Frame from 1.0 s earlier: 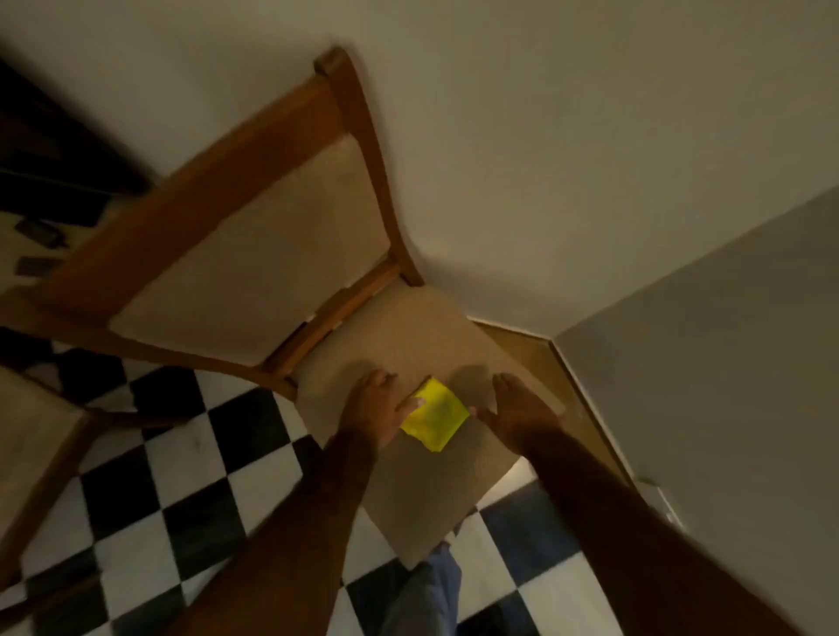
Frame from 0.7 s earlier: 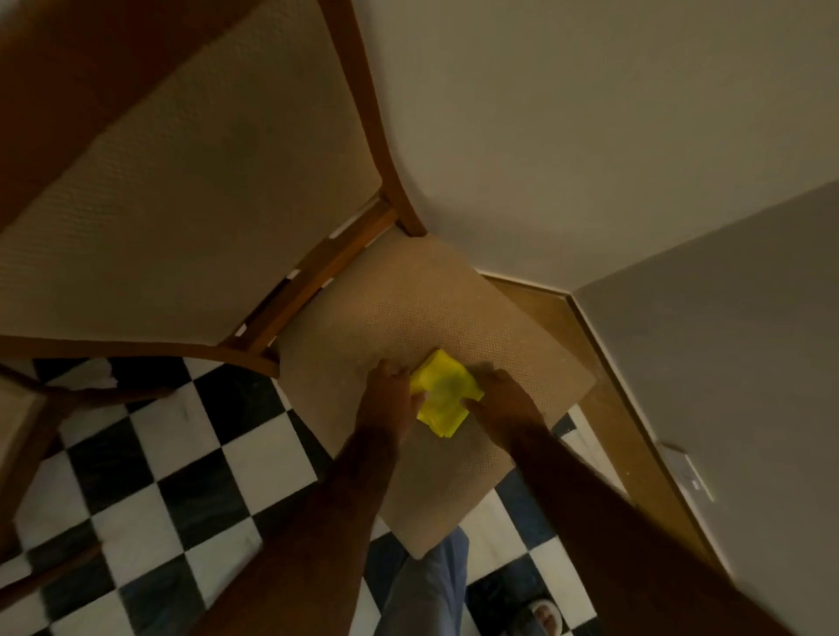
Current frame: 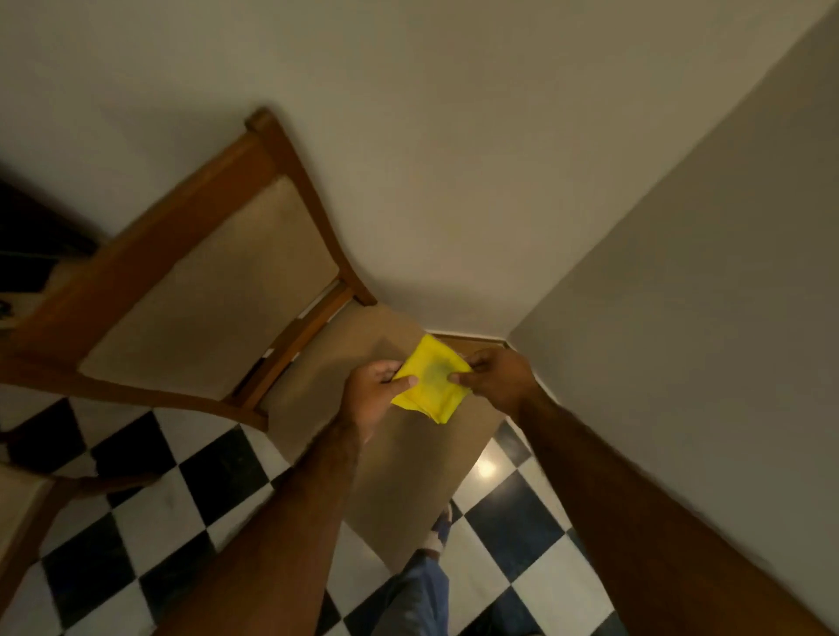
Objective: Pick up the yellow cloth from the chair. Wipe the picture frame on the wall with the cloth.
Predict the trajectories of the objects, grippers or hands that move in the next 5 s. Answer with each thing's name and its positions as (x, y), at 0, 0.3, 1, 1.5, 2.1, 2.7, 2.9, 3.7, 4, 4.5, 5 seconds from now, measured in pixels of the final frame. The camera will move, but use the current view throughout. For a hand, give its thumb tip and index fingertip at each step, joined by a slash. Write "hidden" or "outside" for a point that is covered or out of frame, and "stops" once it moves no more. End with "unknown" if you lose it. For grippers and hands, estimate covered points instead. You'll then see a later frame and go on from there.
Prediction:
folded yellow cloth: (433, 378) (555, 324) hidden hidden hidden hidden hidden hidden hidden hidden hidden
left hand: (413, 386)/(410, 378) (516, 321)/(513, 305) unknown
right hand: (452, 383)/(465, 377) (597, 318)/(613, 305) unknown

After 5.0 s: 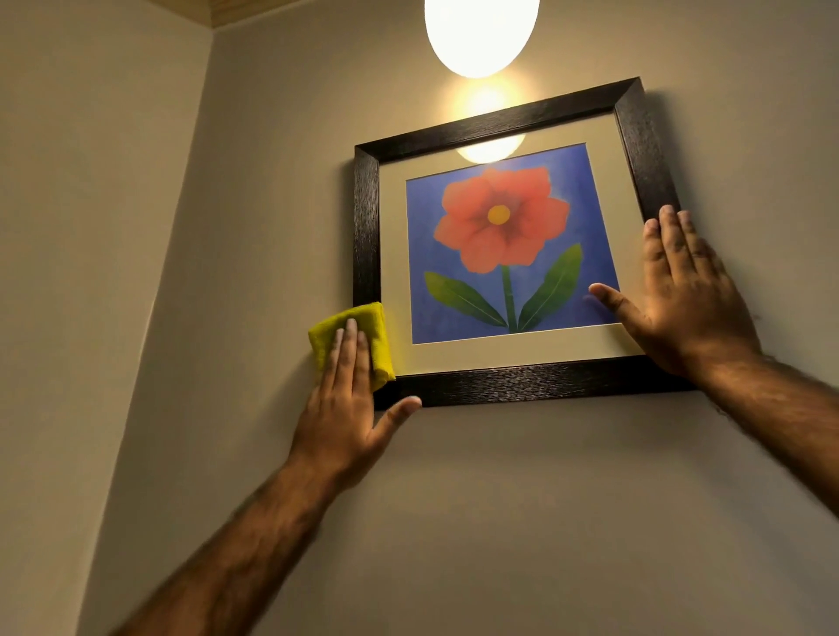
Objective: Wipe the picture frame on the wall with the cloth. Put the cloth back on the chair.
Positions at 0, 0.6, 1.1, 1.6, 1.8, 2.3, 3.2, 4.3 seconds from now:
folded yellow cloth: (353, 345) (354, 223) (354, 304) (355, 316) (356, 319) (299, 394) outside hidden
left hand: (412, 395)/(357, 332) (414, 251)/(357, 214) (377, 311)/(362, 296) (344, 301)/(337, 283) (346, 300)/(338, 290) (281, 375)/(273, 357) outside unknown
right hand: (601, 287)/(665, 220) (600, 285)/(663, 218) (599, 286)/(662, 220) (600, 286)/(661, 221) (602, 285)/(661, 221) (375, 442)/(383, 364) outside unknown

